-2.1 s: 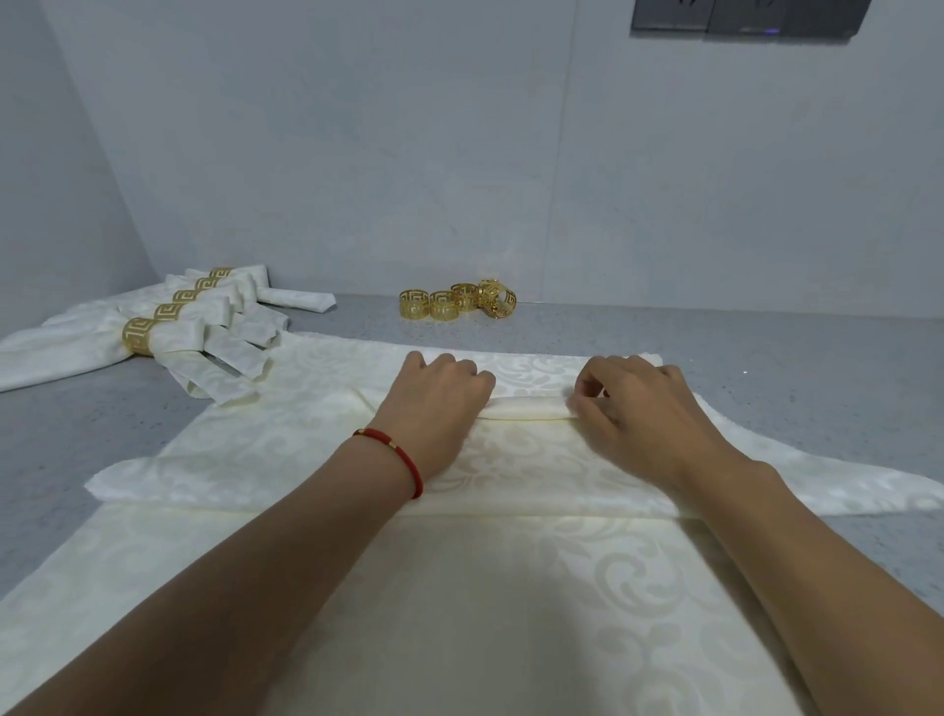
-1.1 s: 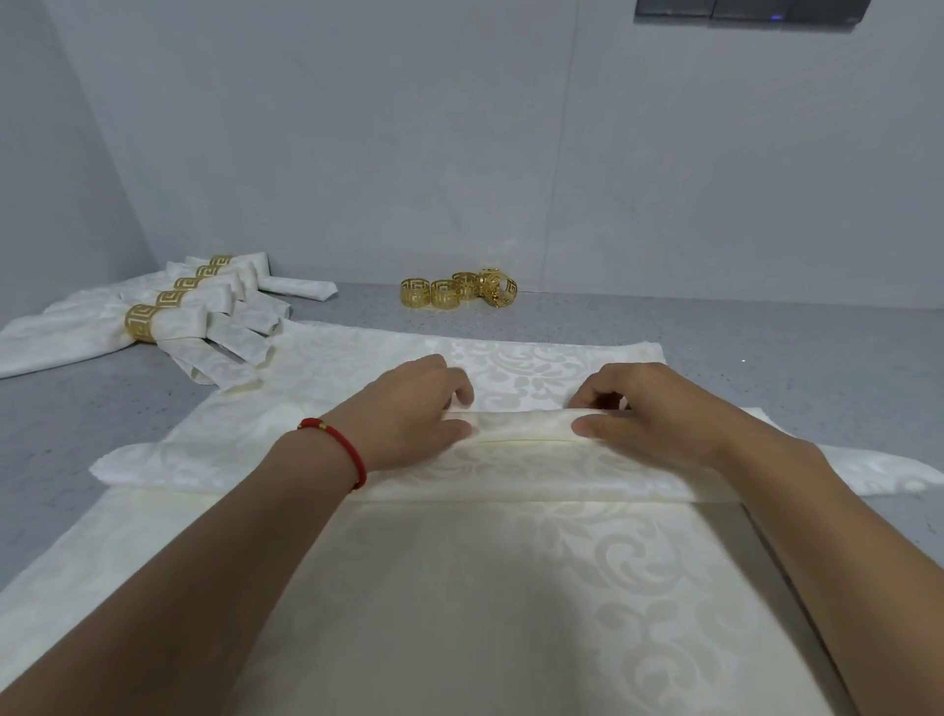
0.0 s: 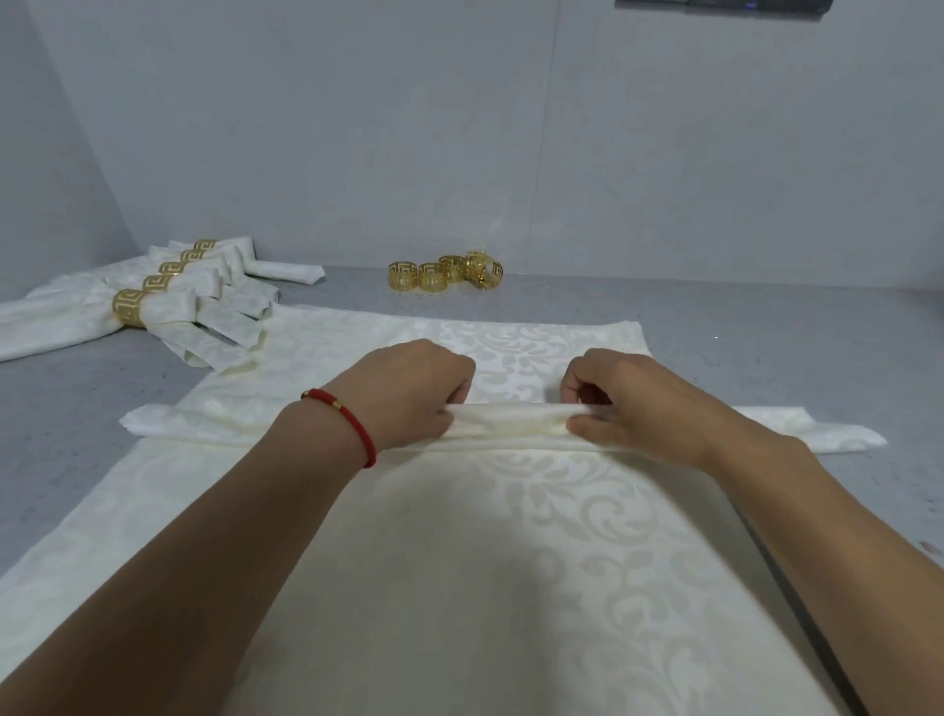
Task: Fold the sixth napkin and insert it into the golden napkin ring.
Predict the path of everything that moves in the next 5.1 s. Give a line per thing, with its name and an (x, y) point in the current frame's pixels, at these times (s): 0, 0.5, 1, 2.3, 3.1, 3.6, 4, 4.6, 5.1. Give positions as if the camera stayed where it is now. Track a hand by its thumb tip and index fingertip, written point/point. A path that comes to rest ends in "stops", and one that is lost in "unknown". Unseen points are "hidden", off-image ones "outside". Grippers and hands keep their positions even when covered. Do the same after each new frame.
white damask napkin: (509, 425) (494, 438) (471, 438) (550, 445) (554, 451) (528, 452) (530, 446) (519, 425) (534, 428)
left hand: (446, 402)/(452, 400) (447, 413)/(452, 434) (462, 429)/(449, 428) (503, 436)/(499, 430) (497, 433)/(497, 429) (499, 435)/(493, 437) (521, 435)/(484, 444) (532, 426)/(512, 417) (538, 432)/(510, 416)
right hand: (576, 419)/(573, 411) (521, 390)/(542, 405) (467, 427)/(490, 423) (591, 437)/(613, 433) (619, 432)/(596, 438) (555, 441)/(599, 425) (544, 440)/(534, 404) (531, 425)/(513, 405) (543, 416)/(541, 415)

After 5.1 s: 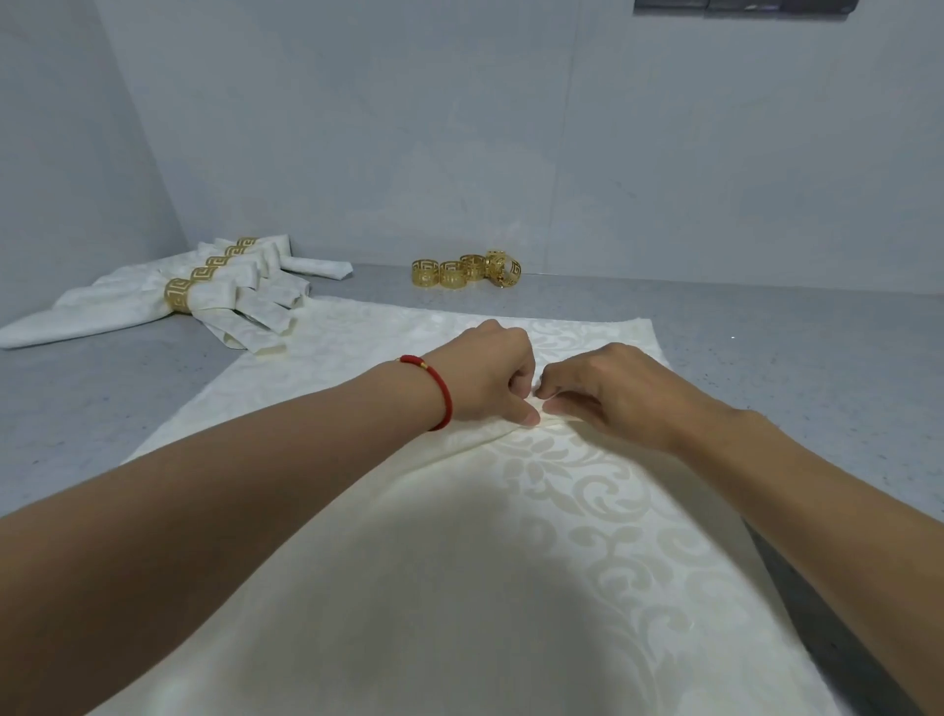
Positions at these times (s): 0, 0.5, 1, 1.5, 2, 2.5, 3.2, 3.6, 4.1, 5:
white damask napkin: (537, 412) (541, 409) (465, 363) (379, 322) (372, 312) (374, 306) (394, 307) (407, 318) (415, 332) (410, 334)
golden napkin ring: (506, 272) (506, 272) (506, 272) (507, 267) (520, 264) (498, 300) (425, 307) (438, 309) (436, 315) (427, 320)
left hand: (539, 416)/(514, 400) (534, 411)/(531, 382) (446, 374)/(435, 345) (351, 335)/(336, 331) (339, 321)/(327, 324) (338, 326)/(324, 330) (363, 344)/(358, 334) (377, 350)/(369, 345) (382, 352)/(380, 352) (384, 348)/(405, 322)
right hand: (545, 401)/(544, 401) (545, 402)/(533, 395) (484, 360)/(486, 347) (496, 273)/(524, 273) (513, 269)/(521, 259) (495, 322)/(488, 288) (418, 321)/(427, 303) (442, 331)/(431, 290) (446, 336)/(425, 299) (436, 347)/(418, 307)

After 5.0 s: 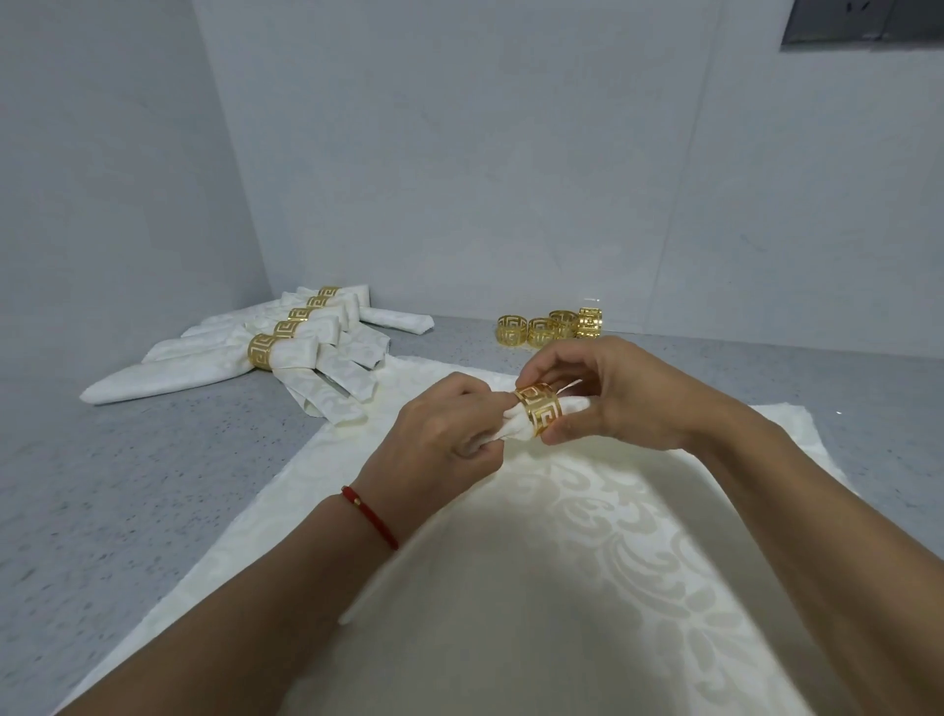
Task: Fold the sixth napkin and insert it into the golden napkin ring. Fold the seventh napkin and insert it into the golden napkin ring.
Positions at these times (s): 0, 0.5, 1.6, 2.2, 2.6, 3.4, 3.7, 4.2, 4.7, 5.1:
white damask napkin: (516, 421) (511, 405) (521, 410) (513, 407) (505, 419) (472, 409) (316, 400) (227, 381) stops
golden napkin ring: (538, 407) (532, 399) (513, 399) (489, 402) (504, 410) (473, 400) (316, 390) (223, 374) (228, 374) (234, 379)
left hand: (484, 436)/(512, 407) (489, 406)/(487, 418) (479, 429)/(480, 399) (502, 420)/(489, 386) (481, 404)/(476, 378) (452, 407)/(449, 348) (283, 408)/(290, 370) (206, 373)/(209, 355) (201, 361)/(206, 324) (380, 446)/(383, 440)
right hand: (547, 439)/(526, 389) (537, 433)/(518, 383) (527, 398)/(525, 397) (540, 388)/(540, 396) (539, 374)/(572, 405) (493, 363)/(507, 390) (351, 360)/(396, 400) (270, 356)/(302, 363) (309, 342)/(327, 352) (646, 400)/(653, 416)

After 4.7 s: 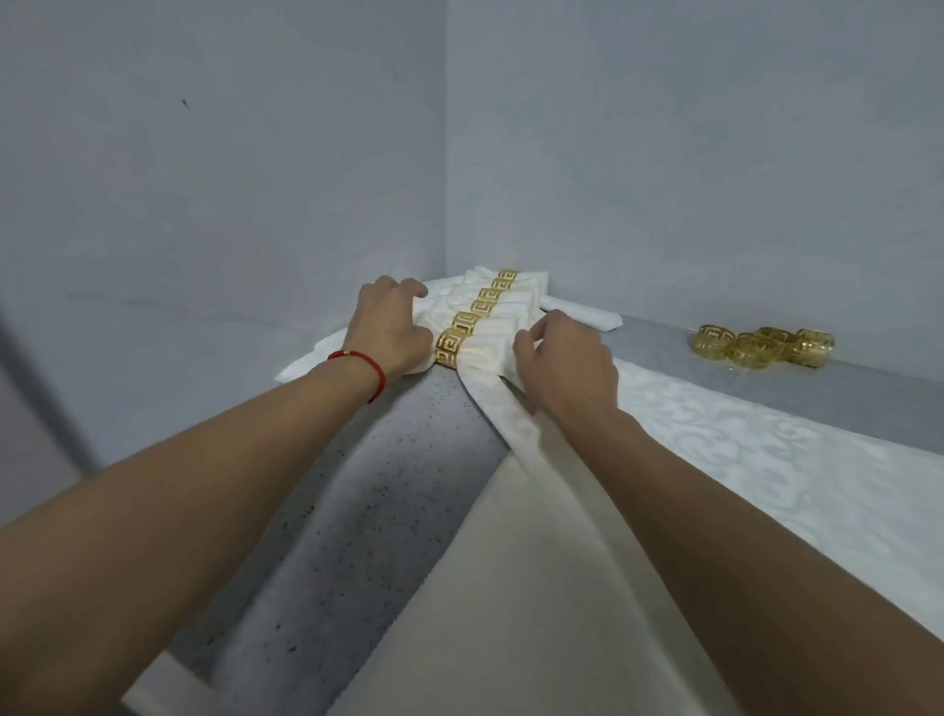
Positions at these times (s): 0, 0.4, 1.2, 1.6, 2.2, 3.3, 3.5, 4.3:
white damask napkin: (679, 480) (679, 480) outside outside outside outside outside (815, 626)
left hand: (417, 330)/(420, 295) (630, 455)/(624, 448) (781, 472)/(781, 472) (864, 550)/(905, 510) unknown
right hand: (531, 328)/(540, 340) (941, 460)/(943, 480) outside outside outside outside outside outside

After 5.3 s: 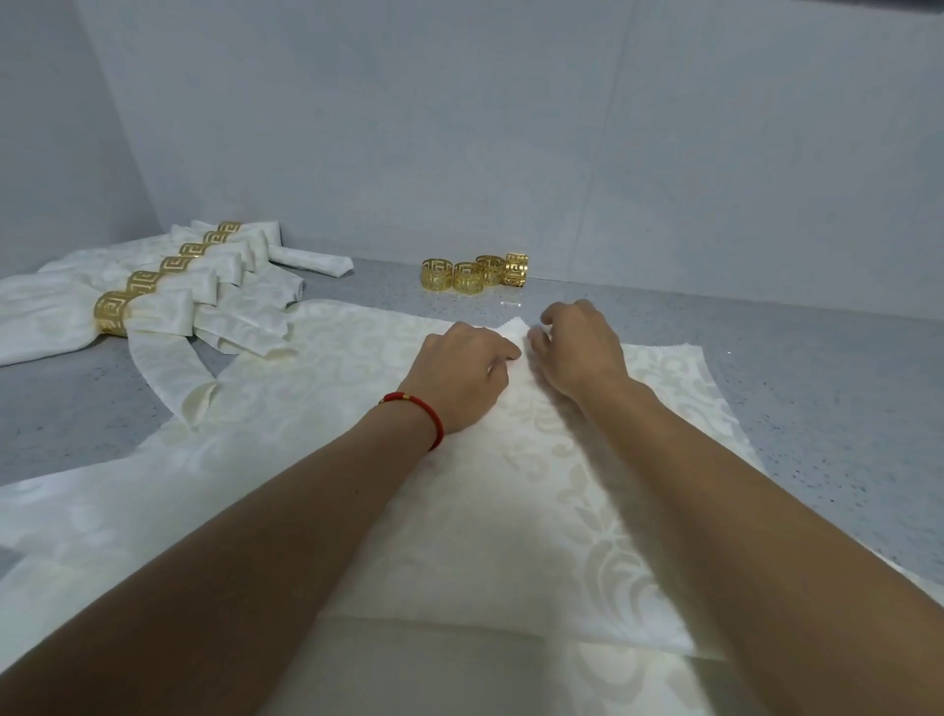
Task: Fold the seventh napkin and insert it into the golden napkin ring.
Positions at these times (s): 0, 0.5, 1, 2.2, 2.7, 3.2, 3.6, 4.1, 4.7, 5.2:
white damask napkin: (479, 502) (479, 510) (482, 515) (486, 501) (484, 510) (485, 506) (491, 504) (489, 502) (505, 487) (508, 488)
left hand: (495, 358)/(518, 353) (487, 303)/(497, 317) (497, 333)/(499, 343) (489, 349)/(494, 350) (472, 348)/(483, 369) (453, 363)/(485, 375) (470, 370)/(469, 372) (440, 383)/(457, 403) (430, 395)/(462, 402) (453, 395)/(448, 402)
right hand: (542, 328)/(547, 334) (543, 346)/(532, 350) (529, 340)/(532, 332) (549, 354)/(535, 351) (547, 368)/(548, 372) (571, 390)/(547, 386) (559, 384)/(556, 386) (584, 407)/(561, 406) (599, 421)/(579, 416) (598, 421)/(591, 420)

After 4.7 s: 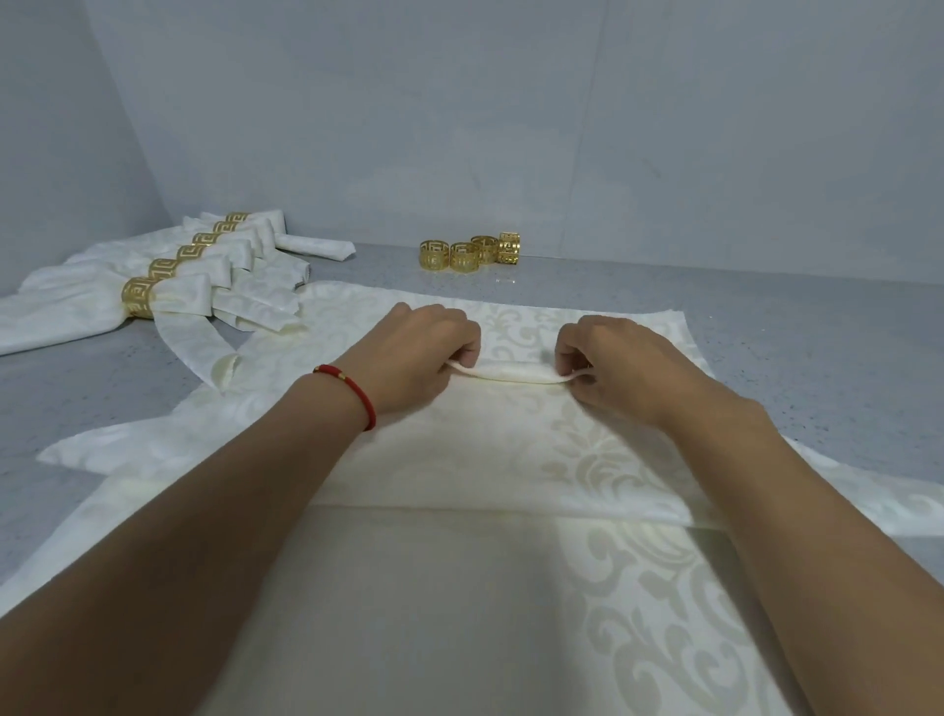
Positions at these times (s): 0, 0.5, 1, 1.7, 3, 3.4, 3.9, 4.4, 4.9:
white damask napkin: (501, 440) (505, 441) (507, 426) (516, 410) (510, 434) (500, 447) (467, 441) (469, 443) (481, 443)
left hand: (431, 359)/(461, 364) (452, 359)/(448, 366) (454, 370)/(466, 357) (451, 355)/(458, 368) (459, 428)/(454, 418) (476, 504)/(462, 419) (447, 412)/(437, 413) (453, 442)/(428, 428) (446, 430)/(468, 438)
right hand: (586, 379)/(567, 374) (585, 378)/(578, 377) (575, 379)/(567, 370) (583, 376)/(578, 374) (582, 433)/(581, 434) (536, 391)/(550, 398) (465, 415)/(484, 363) (461, 419)/(493, 342) (467, 428)/(491, 342)

